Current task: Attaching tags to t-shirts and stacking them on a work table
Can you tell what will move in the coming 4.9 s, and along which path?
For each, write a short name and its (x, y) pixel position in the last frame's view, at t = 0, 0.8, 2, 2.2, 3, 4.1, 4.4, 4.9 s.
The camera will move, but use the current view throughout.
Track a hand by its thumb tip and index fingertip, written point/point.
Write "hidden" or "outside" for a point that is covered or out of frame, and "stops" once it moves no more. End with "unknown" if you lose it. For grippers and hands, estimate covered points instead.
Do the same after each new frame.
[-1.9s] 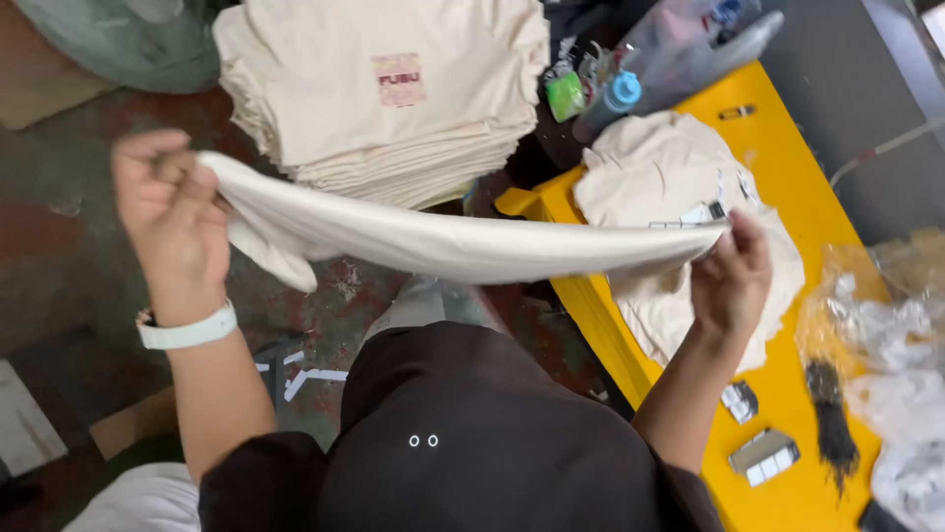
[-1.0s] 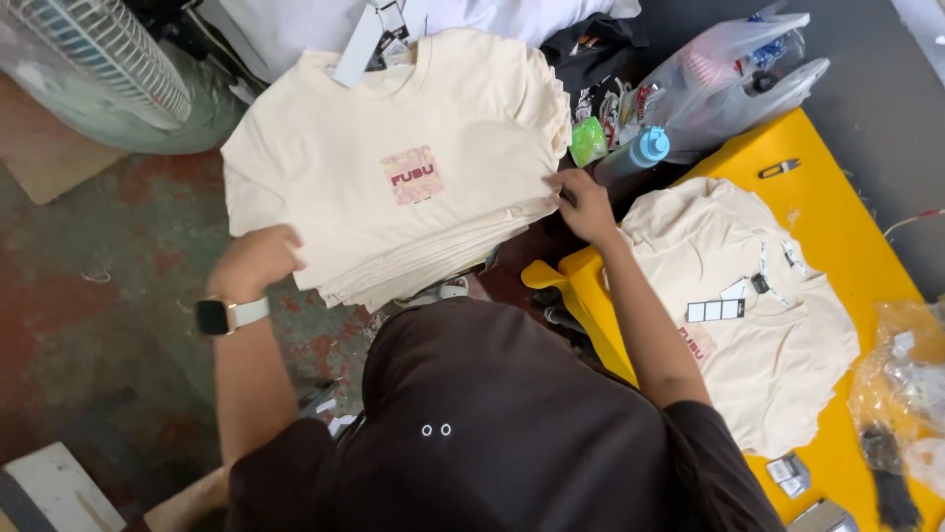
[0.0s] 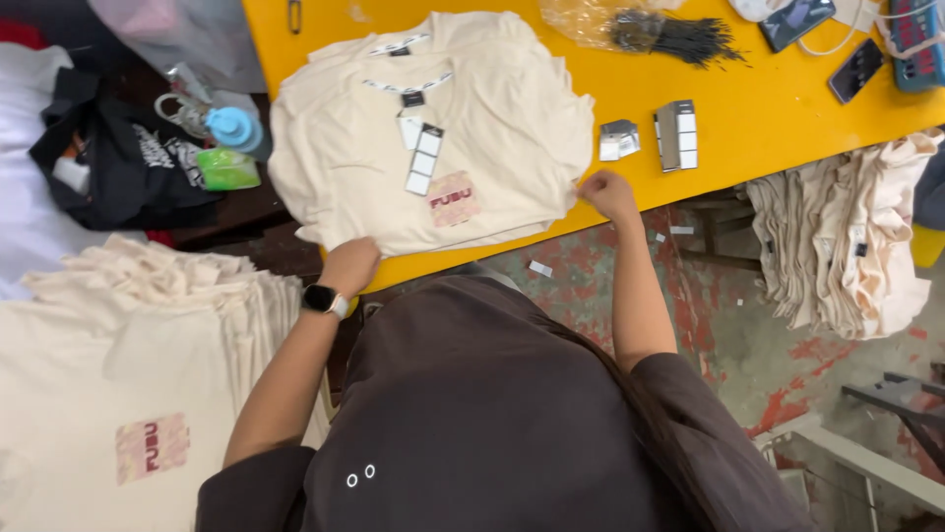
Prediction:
black and white hang tag set: hidden (595, 165) (564, 142) (543, 143) (536, 145) (508, 108) (473, 143) (428, 188)
thin black tag string: hidden hidden hidden hidden hidden (526, 105) (477, 138) hidden
left hand: (378, 258)/(376, 259) (585, 176)/(578, 160) (570, 122)/(559, 109) (553, 121)/(551, 103) (547, 124)/(546, 103) (509, 101)/(512, 89) (460, 155)/(474, 143) (426, 182)/(431, 187)
right hand: (577, 195)/(586, 188) (603, 164)/(599, 155) (673, 43)/(676, 45) (708, 21)/(716, 34) outside (524, 104)/(523, 110) (482, 148)/(479, 141) (440, 186)/(433, 187)

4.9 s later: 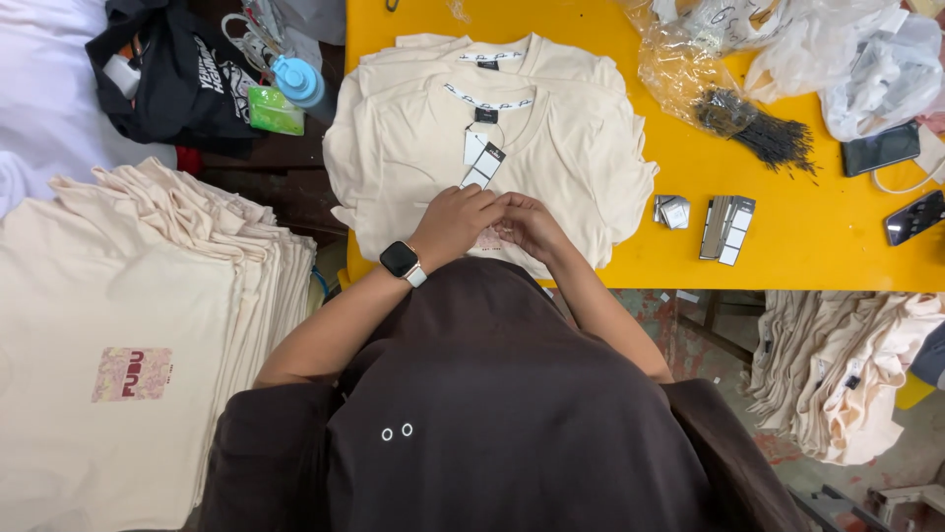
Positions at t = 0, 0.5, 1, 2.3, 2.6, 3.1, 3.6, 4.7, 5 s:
cream FUBU t-shirt: (487, 174) (487, 174) (487, 174) (478, 198) (500, 213) (492, 335) (472, 304) outside (83, 370)
black and white hang tag set: (494, 220) (446, 234) (443, 53) hidden hidden hidden hidden (443, 14) (443, 14)
left hand: (493, 212)/(495, 217) (481, 235)/(488, 243) (458, 19)/(453, 8) (354, 240)/(348, 242) (311, 237)/(309, 242) (277, 345)/(206, 336) (207, 455)/(192, 492) outside outside
right hand: (499, 211)/(492, 209) (557, 174)/(555, 171) (591, 268)/(600, 271) (603, 249)/(610, 254) (662, 228)/(669, 238) (701, 278)/(706, 247) (694, 338)/(708, 336) unknown

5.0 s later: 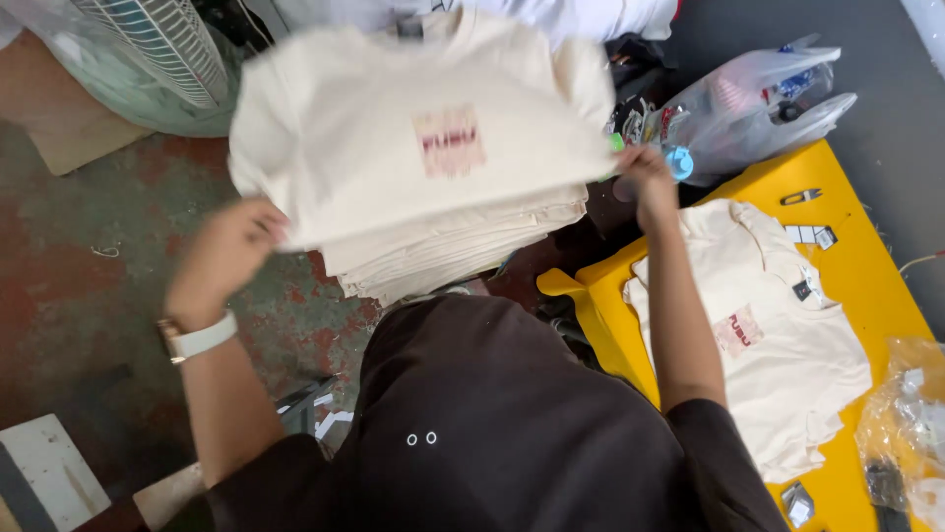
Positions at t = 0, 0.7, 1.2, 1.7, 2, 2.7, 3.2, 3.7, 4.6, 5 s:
cream FUBU t-shirt: (753, 322) (762, 305) (784, 326) (753, 346) (743, 339) stops
black and white hang tag set: (809, 235) (809, 235) (809, 235) (809, 235) (802, 225) (824, 260) (688, 349) (700, 348) stops
thin black tag string: hidden hidden hidden (773, 246) (773, 246) (724, 289) (686, 322) (738, 340) stops
left hand: (266, 245)/(278, 228) (629, 270)/(634, 252) (652, 238)/(648, 237) (732, 285)/(758, 278) (789, 224)/(777, 209) (850, 276)/(846, 257) (718, 358)/(709, 336) (742, 314)/(749, 311) (751, 323)/(750, 320) (747, 313)/(754, 313)
right hand: (625, 172)/(621, 157) (740, 438)/(760, 445) (758, 475)/(764, 484) (769, 373)/(784, 362) (774, 363)/(791, 352) (799, 348)/(824, 350) (748, 372)/(748, 370) (768, 345)/(771, 342) (759, 332)/(779, 330) (761, 332)/(781, 328)

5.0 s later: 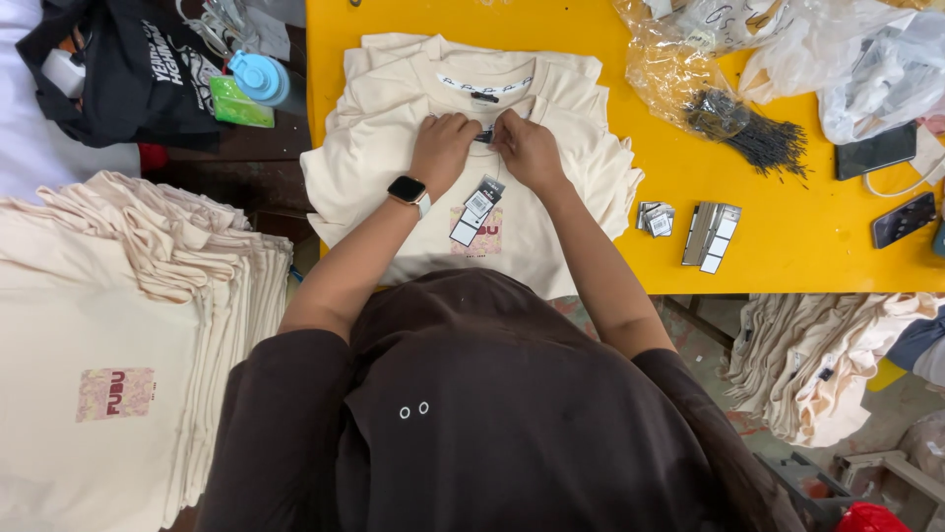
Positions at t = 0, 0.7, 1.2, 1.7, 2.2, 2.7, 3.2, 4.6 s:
cream FUBU t-shirt: (475, 204) (475, 204) (475, 204) (475, 204) (475, 204) (475, 204) (477, 202) (510, 280)
black and white hang tag set: (477, 211) (487, 176) (468, 190) (467, 191) (464, 197) (464, 206) (470, 206) hidden
thin black tag string: (495, 155) (482, 137) (468, 145) (466, 147) (455, 163) (452, 169) (458, 168) hidden
left hand: (471, 139)/(476, 132) (491, 207)/(494, 206) (461, 151)/(461, 144) (462, 152)/(460, 146) (459, 169)/(457, 164) (451, 173)/(453, 168) (390, 232)/(383, 221) (236, 443)/(221, 433)
right hand: (493, 150)/(499, 133) (463, 133)/(462, 126) (476, 143)/(470, 147) (476, 146)/(469, 151) (460, 156)/(461, 164) (461, 163)/(459, 166) (578, 270)/(594, 268) (735, 194)/(762, 186)

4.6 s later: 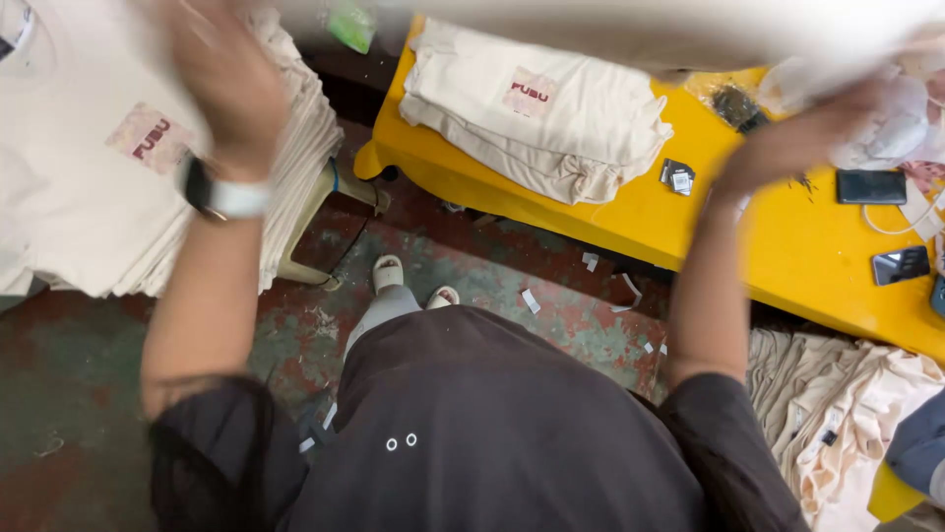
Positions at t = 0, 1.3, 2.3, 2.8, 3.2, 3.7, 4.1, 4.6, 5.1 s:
cream FUBU t-shirt: (591, 27) (63, 38) (85, 143) stops
cream FUBU t-shirt: (532, 92) (532, 92) (540, 107) (515, 119) (528, 112) (568, 35) outside (545, 123) (597, 20)
left hand: (298, 94)/(311, 30) outside (463, 52)/(429, 49) (419, 70)/(399, 65) (434, 78)/(424, 81) outside outside (458, 74)/(445, 50) outside

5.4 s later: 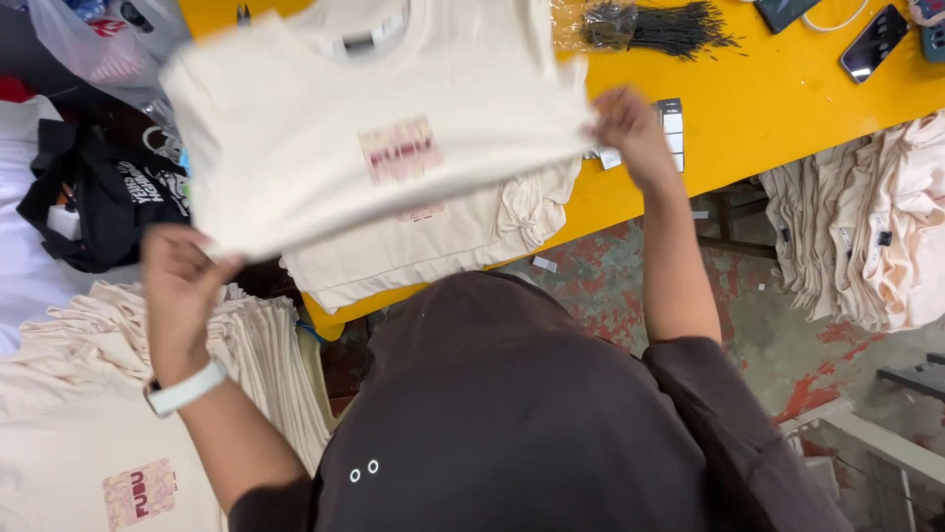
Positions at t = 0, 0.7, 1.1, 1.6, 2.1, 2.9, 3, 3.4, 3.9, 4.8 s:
cream FUBU t-shirt: (387, 126) (397, 194) stops
small barcode tag: hidden (561, 162) (533, 179) (578, 149) (596, 136) hidden hidden hidden hidden hidden
long black and white hang tag: hidden (674, 123) (662, 128) (679, 133) (683, 160) (523, 147) (498, 156) (471, 177) (440, 183) (353, 226)
left hand: (241, 258)/(199, 241) (547, 183)/(534, 172) (525, 183)/(521, 173) (570, 151)/(559, 145) (608, 146)/(596, 131) (519, 148)/(509, 134) (494, 155)/(483, 129) (461, 176)/(451, 150) (435, 173)/(424, 147) (368, 199)/(357, 173)
right hand: (592, 130)/(607, 118) (560, 181)/(586, 152) (656, 112)/(679, 98) (675, 106)/(682, 102) (688, 135)/(687, 139) (647, 40)/(646, 45) (687, 6)/(695, 15) outside outside (379, 182)/(377, 185)

